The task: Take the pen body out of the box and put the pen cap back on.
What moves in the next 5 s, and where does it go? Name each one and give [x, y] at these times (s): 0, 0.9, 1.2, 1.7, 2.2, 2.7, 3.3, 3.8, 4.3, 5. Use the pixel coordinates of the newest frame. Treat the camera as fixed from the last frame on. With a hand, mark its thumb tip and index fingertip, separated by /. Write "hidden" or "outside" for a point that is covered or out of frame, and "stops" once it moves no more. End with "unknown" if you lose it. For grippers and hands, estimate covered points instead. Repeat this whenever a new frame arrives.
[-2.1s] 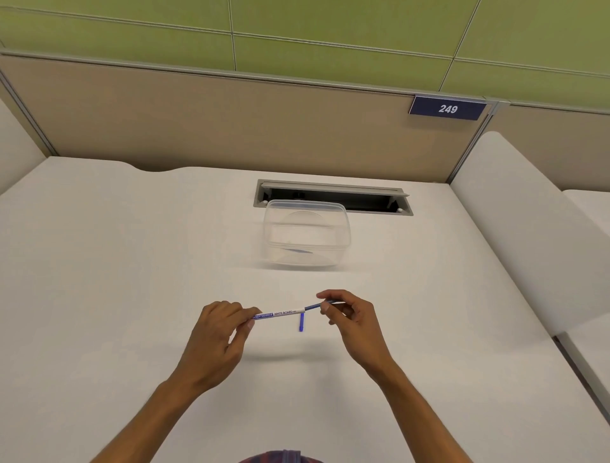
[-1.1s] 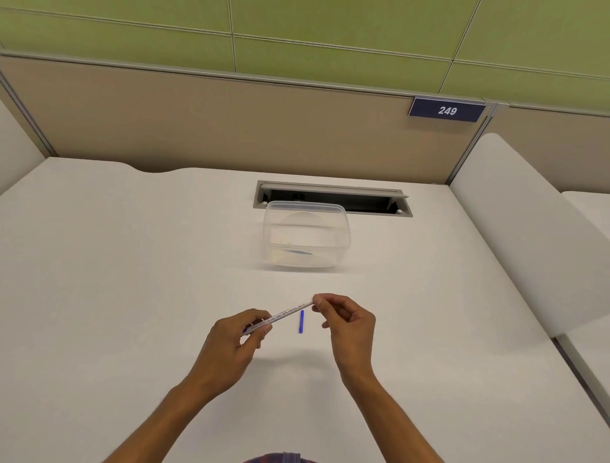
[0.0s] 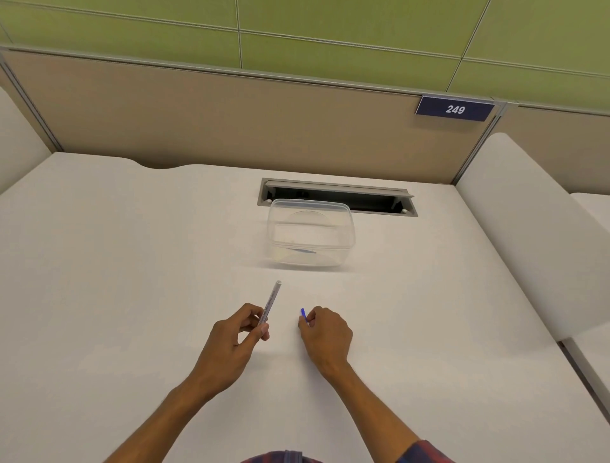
white pen body with blue cap: [268, 307] [270, 308] [277, 308] [282, 306] [285, 305] [288, 309] [295, 308] [298, 306] [306, 306] [303, 302]
small blue pen end cap: [305, 316] [328, 288] [327, 291] [332, 291] [337, 291] [345, 298] [344, 301] [345, 300] hidden hidden
left hand: [265, 325]/[267, 325] [262, 315]/[272, 314] [267, 316]/[278, 317] [272, 314]/[281, 308] [275, 312]/[284, 306] [277, 314]/[286, 309] [281, 312]/[290, 309] [287, 309]/[294, 306] [293, 309]/[295, 311] [288, 304]/[293, 305]
right hand: [305, 315]/[309, 324] [337, 292]/[330, 288] [336, 292]/[329, 289] [340, 289]/[333, 287] [344, 288]/[338, 287] [349, 293]/[344, 292] [345, 297]/[338, 295] [340, 296]/[336, 295] [343, 288]/[349, 314] [345, 294]/[346, 310]

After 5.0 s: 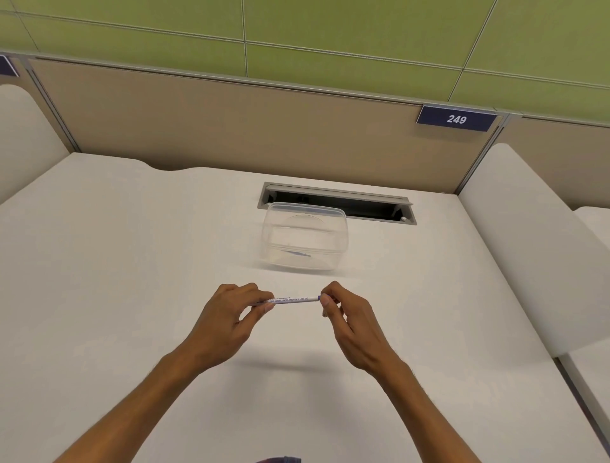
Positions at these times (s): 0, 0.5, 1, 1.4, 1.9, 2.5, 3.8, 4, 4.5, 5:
white pen body with blue cap: [284, 301] [285, 301] [283, 301] [285, 299] [285, 301] [290, 303] [300, 310] [305, 307] [317, 299] [318, 300]
left hand: [269, 302]/[275, 303] [270, 300]/[275, 300] [273, 303]/[277, 306] [272, 298]/[273, 303] [271, 301]/[272, 304] [275, 304]/[276, 307] [296, 324]/[303, 314] [300, 322]/[303, 312] [255, 335]/[247, 305] [255, 335]/[248, 305]
right hand: [325, 295]/[325, 310] [324, 288]/[332, 321] [322, 291]/[323, 314] [323, 288]/[329, 314] [320, 290]/[327, 318] [326, 289]/[330, 317] [312, 274]/[295, 283] [314, 263]/[310, 297] [321, 277]/[328, 290] [322, 282]/[327, 295]

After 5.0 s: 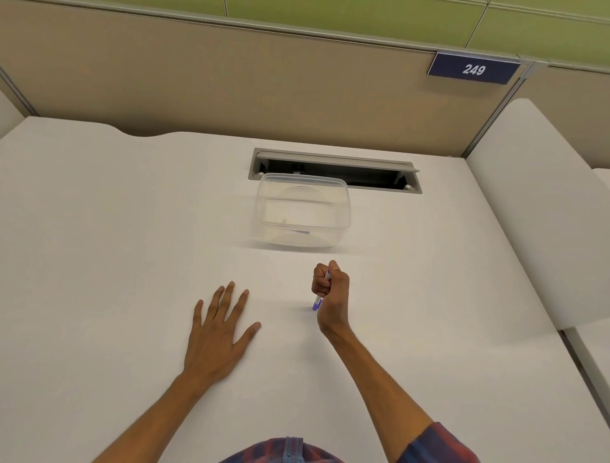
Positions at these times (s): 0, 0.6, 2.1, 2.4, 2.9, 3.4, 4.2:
white pen body with blue cap: [322, 289] hidden hidden [318, 290] [319, 292] [306, 310] [293, 314]
small blue pen end cap: hidden hidden hidden [337, 266] [352, 304] [328, 324] [293, 354]
right hand: [326, 268]/[332, 283] [319, 264]/[313, 290] [319, 270]/[320, 293] [329, 272]/[319, 288] [334, 292]/[324, 294] [306, 320]/[308, 323] [289, 316]/[297, 325]

